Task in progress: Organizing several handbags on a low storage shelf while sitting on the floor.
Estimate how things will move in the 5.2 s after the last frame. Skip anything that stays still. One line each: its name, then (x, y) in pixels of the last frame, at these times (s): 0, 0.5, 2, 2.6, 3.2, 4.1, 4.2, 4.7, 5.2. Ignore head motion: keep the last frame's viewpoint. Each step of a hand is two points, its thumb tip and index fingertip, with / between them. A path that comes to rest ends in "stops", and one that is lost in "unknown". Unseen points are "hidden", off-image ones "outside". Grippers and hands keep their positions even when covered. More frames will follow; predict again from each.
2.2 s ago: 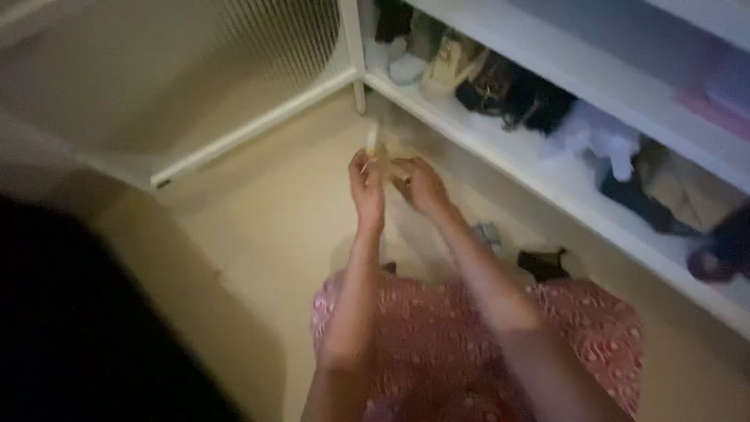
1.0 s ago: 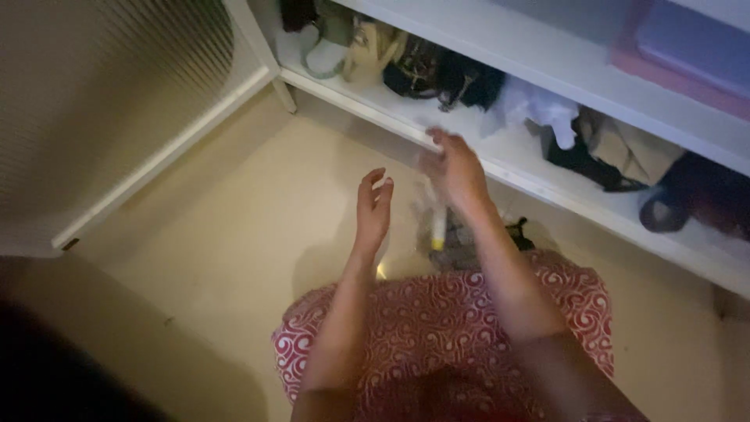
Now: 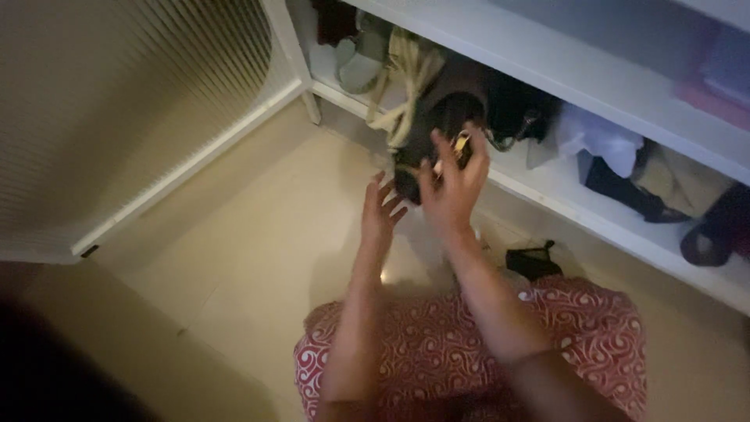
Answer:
dark rounded bag with brown tab: (438, 131) (372, 208) (425, 236) stops
cream handbag with metal clasp: (410, 64) (410, 64) (388, 100) (394, 134) (393, 284) outside (433, 379) (396, 367) (494, 313)
left hand: (377, 181)/(382, 174) (349, 190)/(352, 193) (358, 177)/(363, 164) (367, 191)/(372, 179) (344, 263)/(370, 226) (364, 328)/(387, 276) (358, 329)/(383, 277) (365, 312)/(413, 273) (399, 285)/(407, 257)
right hand: (427, 162)/(436, 134) (372, 238)/(367, 219) (386, 171)/(413, 140) (405, 144)/(422, 103) (509, 325)/(445, 225) outside/(504, 360) outside/(554, 410) (551, 397)/(537, 354) (500, 286)/(476, 232)

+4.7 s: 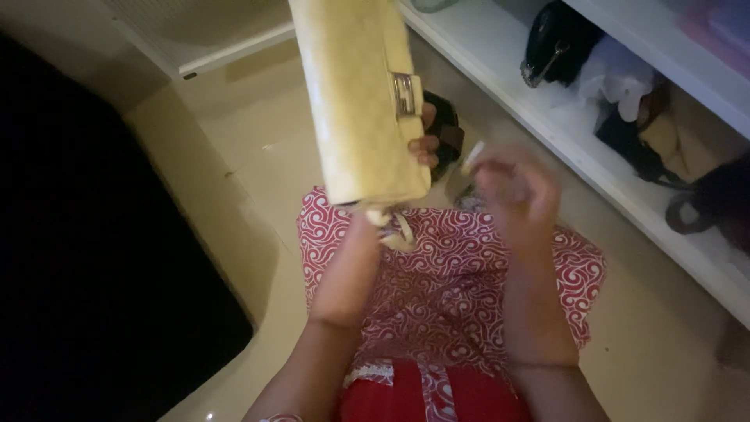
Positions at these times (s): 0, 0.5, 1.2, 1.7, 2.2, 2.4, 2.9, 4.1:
cream handbag with metal clasp: (361, 96) (450, 98) (407, 107) (390, 123) (371, 130) (376, 104) (379, 101) (386, 112)
left hand: (355, 121)/(405, 100) (391, 117)/(408, 117) (406, 125)/(392, 118) (392, 135)/(376, 136) (369, 133)/(343, 133) (373, 121)/(348, 114) (386, 148)/(397, 145) (353, 114)/(384, 114)
right hand: (477, 174)/(481, 155) (471, 102)/(472, 83) (436, 121)/(459, 97) (402, 135)/(429, 107) (453, 110)/(464, 93) (420, 119)/(428, 104) (379, 111)/(419, 75) (391, 118)/(408, 112)

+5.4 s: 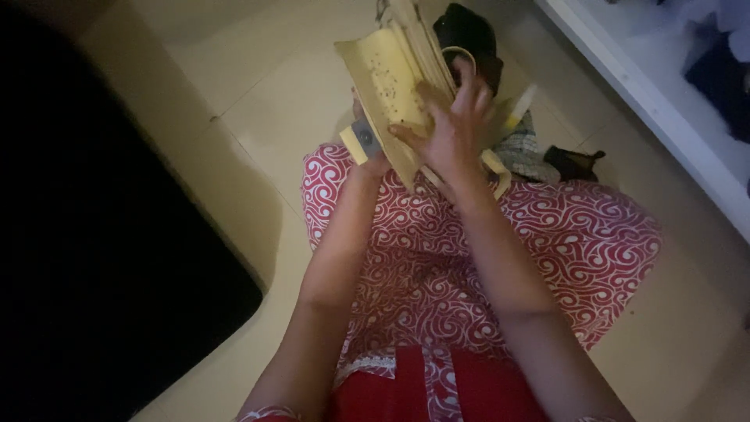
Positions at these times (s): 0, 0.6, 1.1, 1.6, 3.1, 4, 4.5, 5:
cream handbag with metal clasp: (404, 100) (438, 81) (423, 76) (412, 78) (416, 86) (409, 85) (413, 83) (406, 80)
left hand: (358, 94)/(400, 82) (409, 125)/(387, 89) (352, 81)/(375, 83) (346, 87)/(371, 85) (344, 95)/(368, 98) (329, 98)/(352, 89) (334, 96)/(358, 96) (335, 97)/(364, 95)
right hand: (393, 134)/(423, 87) (423, 91)/(443, 80) (399, 142)/(416, 124) (399, 137)/(409, 122) (506, 44)/(533, 30) (450, 97)/(459, 77) (464, 82)/(469, 71) (393, 158)/(398, 146)

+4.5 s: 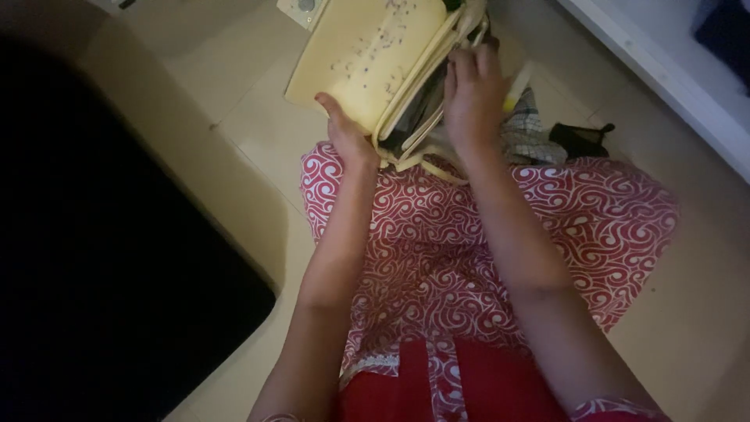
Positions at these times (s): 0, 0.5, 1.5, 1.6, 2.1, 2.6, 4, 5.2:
cream handbag with metal clasp: (398, 73) (391, 71) (429, 73) (416, 77) (372, 87) (379, 86) (389, 98) (385, 84)
left hand: (318, 96)/(344, 91) (319, 96)/(351, 90) (308, 112)/(355, 76) (354, 94)/(372, 82) (366, 134)/(383, 106) (384, 150)/(392, 114) (380, 148)/(383, 113) (382, 92)/(357, 79)
right hand: (451, 66)/(454, 55) (385, 154)/(388, 141) (442, 103)/(441, 88) (437, 119)/(437, 109) (437, 117)/(432, 72) (419, 126)/(438, 113) (427, 123)/(437, 60) (525, 74)/(551, 36)

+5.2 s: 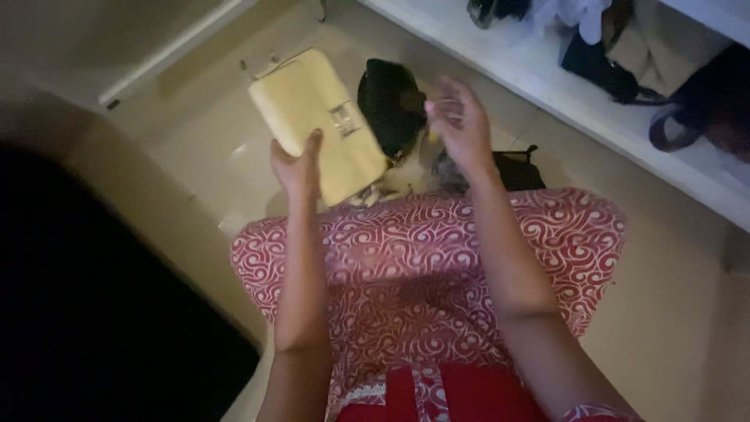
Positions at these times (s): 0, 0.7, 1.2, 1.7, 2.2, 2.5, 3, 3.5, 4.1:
cream handbag with metal clasp: (319, 125) (313, 93) (268, 135) stops
black quilted handbag with chain strap: (498, 11) outside outside (333, 64) (347, 115) (338, 109) (333, 106) (331, 111) (326, 107)
left hand: (316, 132)/(296, 125) (337, 116)/(288, 90) (346, 106)/(302, 88) (315, 95)/(319, 81) (300, 129)/(310, 121) (323, 127)/(308, 120) (322, 129)/(310, 126) (320, 144)/(305, 137) (329, 133)/(310, 130)
right hand: (425, 105)/(441, 76) outside (417, 16)/outside (373, 111)/(391, 69) (347, 128)/(369, 75) (343, 148)/(349, 107) (351, 132)/(364, 126) (342, 137)/(349, 128) (351, 135)/(362, 93)

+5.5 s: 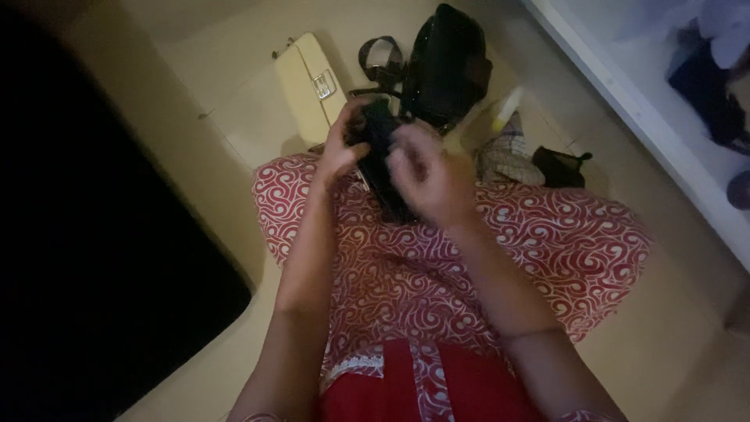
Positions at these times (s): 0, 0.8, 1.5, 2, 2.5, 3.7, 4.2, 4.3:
black quilted handbag with chain strap: (384, 162) (381, 197) (392, 199) (377, 167) (417, 180) (406, 156) stops
left hand: (366, 148)/(374, 101) (374, 155)/(386, 140) (389, 152)/(391, 124) (354, 116)/(349, 95) (393, 110)/(386, 83) (353, 119)/(352, 125) (360, 119)/(366, 116) (368, 131)/(362, 123)
right hand: (394, 155)/(400, 132) (391, 127)/(375, 78) (408, 89)/(404, 84) (433, 108)/(445, 96) (386, 166)/(384, 129) (414, 198)/(408, 165) (394, 246)/(388, 222) (405, 223)/(409, 199)

